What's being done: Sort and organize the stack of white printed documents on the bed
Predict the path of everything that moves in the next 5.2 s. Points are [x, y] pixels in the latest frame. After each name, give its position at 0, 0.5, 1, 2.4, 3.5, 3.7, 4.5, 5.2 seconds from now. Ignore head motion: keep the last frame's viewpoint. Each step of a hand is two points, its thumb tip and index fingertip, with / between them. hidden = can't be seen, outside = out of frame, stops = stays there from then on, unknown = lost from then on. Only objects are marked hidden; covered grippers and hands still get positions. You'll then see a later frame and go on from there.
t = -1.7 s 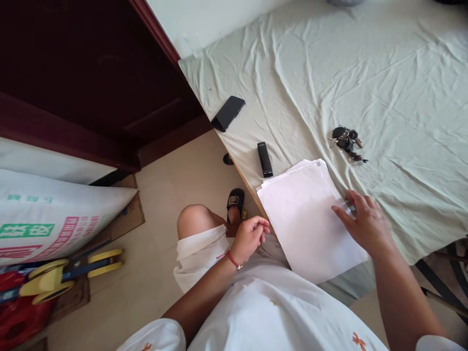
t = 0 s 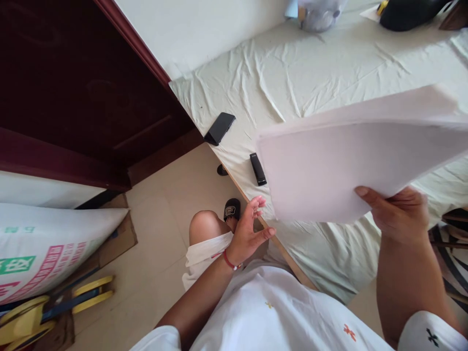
stack of white printed documents: [351, 161] [331, 189] [332, 196] [300, 242] [293, 234] [289, 227] [305, 226] [307, 222]
left hand: [274, 228]/[262, 198] [284, 206]/[279, 192] [284, 222]/[279, 211] [281, 202]/[279, 196] [263, 196]/[267, 189] [258, 192]/[261, 187] [262, 184]/[261, 193] [247, 181]/[249, 180]
right hand: [356, 191]/[362, 186] [333, 202]/[334, 187] [326, 214]/[323, 199] [275, 180]/[269, 186] [317, 163]/[318, 144] [319, 189]/[307, 186] [316, 199]/[314, 204] [317, 193]/[316, 199]

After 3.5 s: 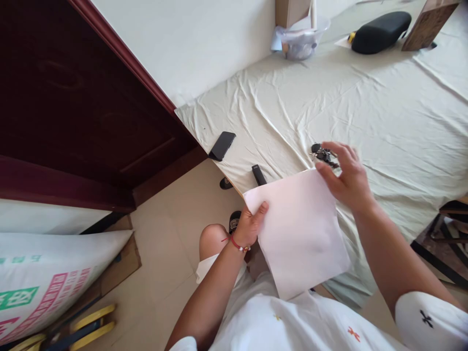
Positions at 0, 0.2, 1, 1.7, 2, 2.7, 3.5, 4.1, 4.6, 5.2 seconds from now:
stack of white printed documents: [298, 232] [295, 228] [309, 227] [310, 224] [309, 223] [310, 222] [311, 219] [312, 219] [310, 220] [327, 235]
left hand: [268, 201]/[271, 196] [263, 199]/[265, 195] [266, 192]/[265, 201] [251, 190]/[253, 190] [260, 195]/[262, 202] [257, 193]/[260, 198] [254, 194]/[267, 187] [260, 192]/[269, 188] [251, 204]/[253, 201] [250, 195]/[257, 192]
right hand: [313, 168]/[312, 152] [319, 191]/[308, 191] [317, 202]/[316, 207] [317, 196]/[318, 203] [313, 195]/[316, 201] [313, 195]/[316, 201] [315, 192]/[315, 197] [315, 193]/[312, 196] [316, 195]/[314, 196] [331, 197]/[329, 198]

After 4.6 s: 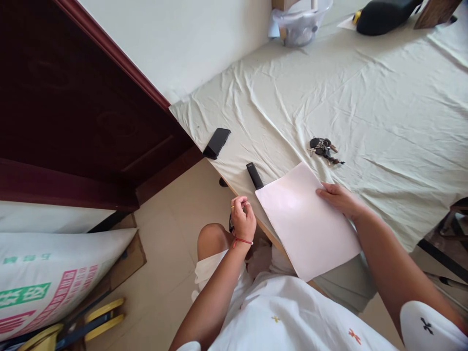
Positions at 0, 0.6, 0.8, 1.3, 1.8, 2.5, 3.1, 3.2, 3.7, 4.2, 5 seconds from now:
stack of white printed documents: [308, 220] [325, 237] [334, 240] [339, 234] [336, 225] [334, 223] [333, 224] [334, 224] [331, 224] [321, 232] hidden
left hand: [246, 204]/[248, 201] [245, 194]/[252, 191] stops
right hand: [314, 193]/[312, 194] [329, 196]/[327, 197] [333, 195]/[336, 196] [336, 192]/[336, 191] [342, 183]/[342, 183] [340, 182]/[338, 183] [340, 182]/[337, 181] [341, 182]/[338, 182] [340, 182]/[337, 183] [326, 191]/[333, 200] unknown

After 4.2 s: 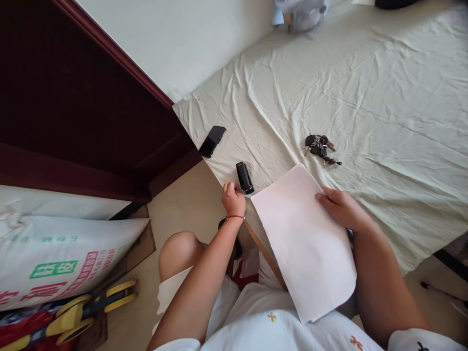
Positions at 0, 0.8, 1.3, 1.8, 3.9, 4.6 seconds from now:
stack of white printed documents: [306, 240] hidden hidden [303, 238] [266, 170] [268, 169]
left hand: [234, 194]/[238, 191] [235, 194]/[238, 191] [234, 192]/[239, 190] [234, 194]/[239, 191] [209, 151]/[232, 161] [237, 165]/[240, 166]

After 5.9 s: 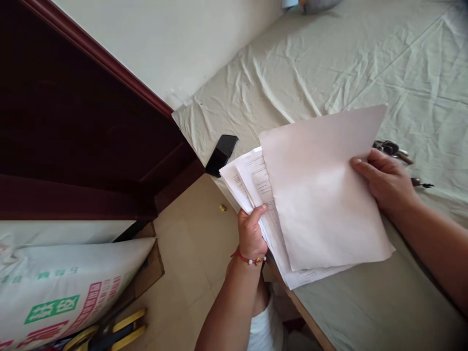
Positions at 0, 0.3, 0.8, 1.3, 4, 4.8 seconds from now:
left hand: [267, 203]/[260, 190] [271, 205]/[262, 192] [263, 195]/[261, 190] [265, 195]/[263, 190] [260, 195]/[260, 187] [266, 194]/[264, 184]

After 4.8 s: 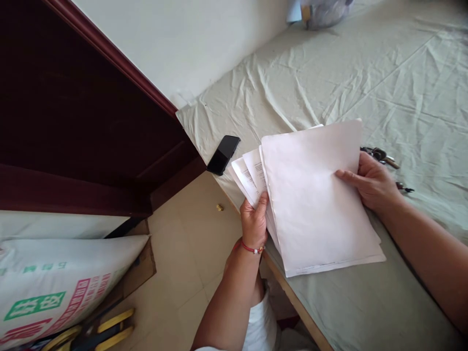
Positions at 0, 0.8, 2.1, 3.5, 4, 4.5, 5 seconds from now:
stack of white printed documents: [316, 200] [327, 200] [330, 180] [333, 193] [325, 194] stops
left hand: [266, 192]/[263, 183] [262, 196]/[263, 192] [260, 188]/[266, 182] [291, 204]/[289, 200] [277, 198]/[276, 203] [265, 192]/[274, 197] [257, 195]/[265, 203]

